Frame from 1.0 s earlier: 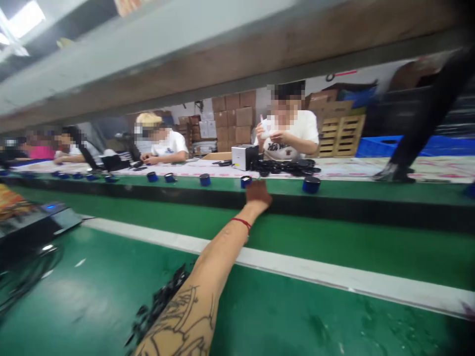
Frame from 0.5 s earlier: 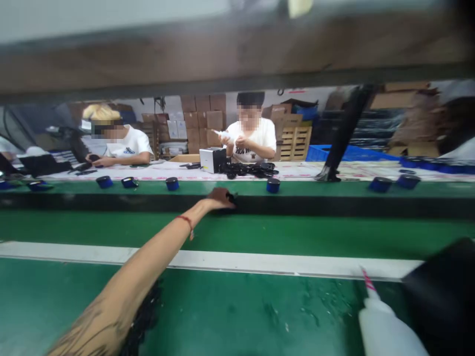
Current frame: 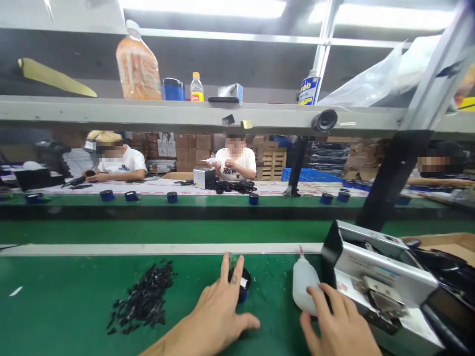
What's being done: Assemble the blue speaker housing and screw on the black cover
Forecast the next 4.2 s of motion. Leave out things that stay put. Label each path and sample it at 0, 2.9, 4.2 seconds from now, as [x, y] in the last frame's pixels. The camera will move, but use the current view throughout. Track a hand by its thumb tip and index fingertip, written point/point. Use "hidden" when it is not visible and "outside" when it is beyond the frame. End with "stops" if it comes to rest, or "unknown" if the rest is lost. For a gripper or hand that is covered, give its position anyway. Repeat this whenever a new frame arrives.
blue round speaker housing: [242, 284] [243, 326] [243, 326]
round green and silver circuit board: [233, 263] [214, 316] [223, 285]
left hand: [251, 316]/[238, 253] [173, 269]/[173, 272] [211, 273]/[210, 291]

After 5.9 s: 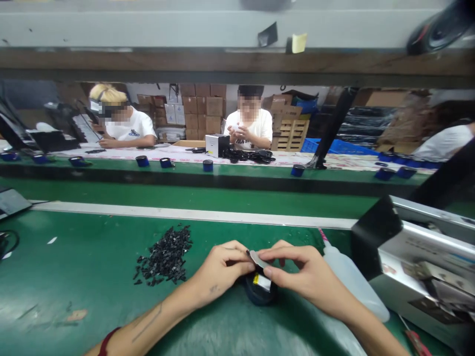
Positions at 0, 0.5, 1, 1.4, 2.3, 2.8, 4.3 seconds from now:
blue round speaker housing: [261, 287] [266, 297] [275, 307] [277, 306] [273, 307] [276, 308] [266, 298]
round green and silver circuit board: [258, 260] [278, 281] [275, 303] [275, 302] [273, 302] [275, 300] [272, 294]
left hand: [256, 266]/[262, 272] [269, 278]/[266, 274] [277, 283]/[270, 279] [275, 284]/[279, 285] [280, 287]/[279, 283] [282, 294]/[277, 284] [287, 297]/[269, 280]
right hand: [264, 268]/[256, 260] [285, 291]/[274, 277] [291, 298]/[276, 300] [301, 317]/[273, 300] [275, 308]/[274, 296] [282, 297]/[278, 304] outside/[347, 348]

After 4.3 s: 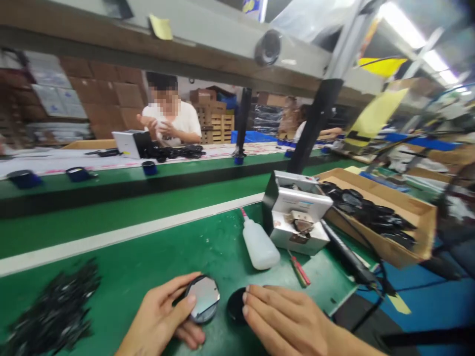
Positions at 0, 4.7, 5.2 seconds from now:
black electric screwdriver: [347, 254] [345, 258] [416, 202]
right hand: [276, 322]/[252, 309] [325, 241]/[338, 244] [440, 195]/[387, 185]

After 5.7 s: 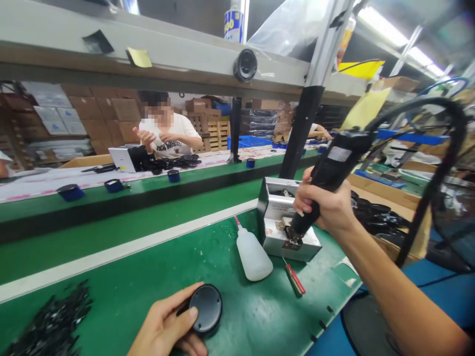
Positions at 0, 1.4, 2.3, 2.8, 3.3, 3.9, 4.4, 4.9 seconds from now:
black electric screwdriver: [327, 183] [382, 163] [234, 218] [225, 230] [327, 196] [262, 209] [186, 227] [246, 213]
right hand: [296, 187]/[307, 177] [332, 163]/[356, 157] [199, 243]/[208, 219] [185, 272]/[196, 253] [262, 214]/[279, 207] [233, 220]/[241, 199] [158, 258]/[170, 235] [215, 226]/[233, 219]

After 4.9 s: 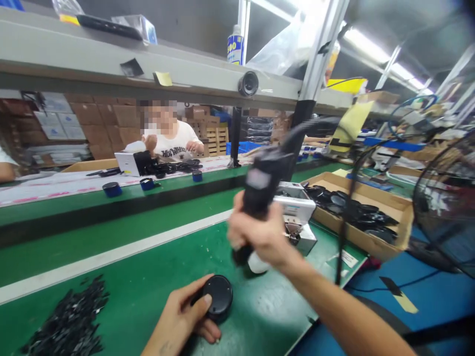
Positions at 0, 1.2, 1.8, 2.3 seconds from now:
black electric screwdriver: [257, 205] [310, 182] [342, 157] [301, 197]
right hand: [231, 215]/[245, 210] [288, 182]/[294, 180] [316, 152]/[331, 155] [281, 188]/[285, 187]

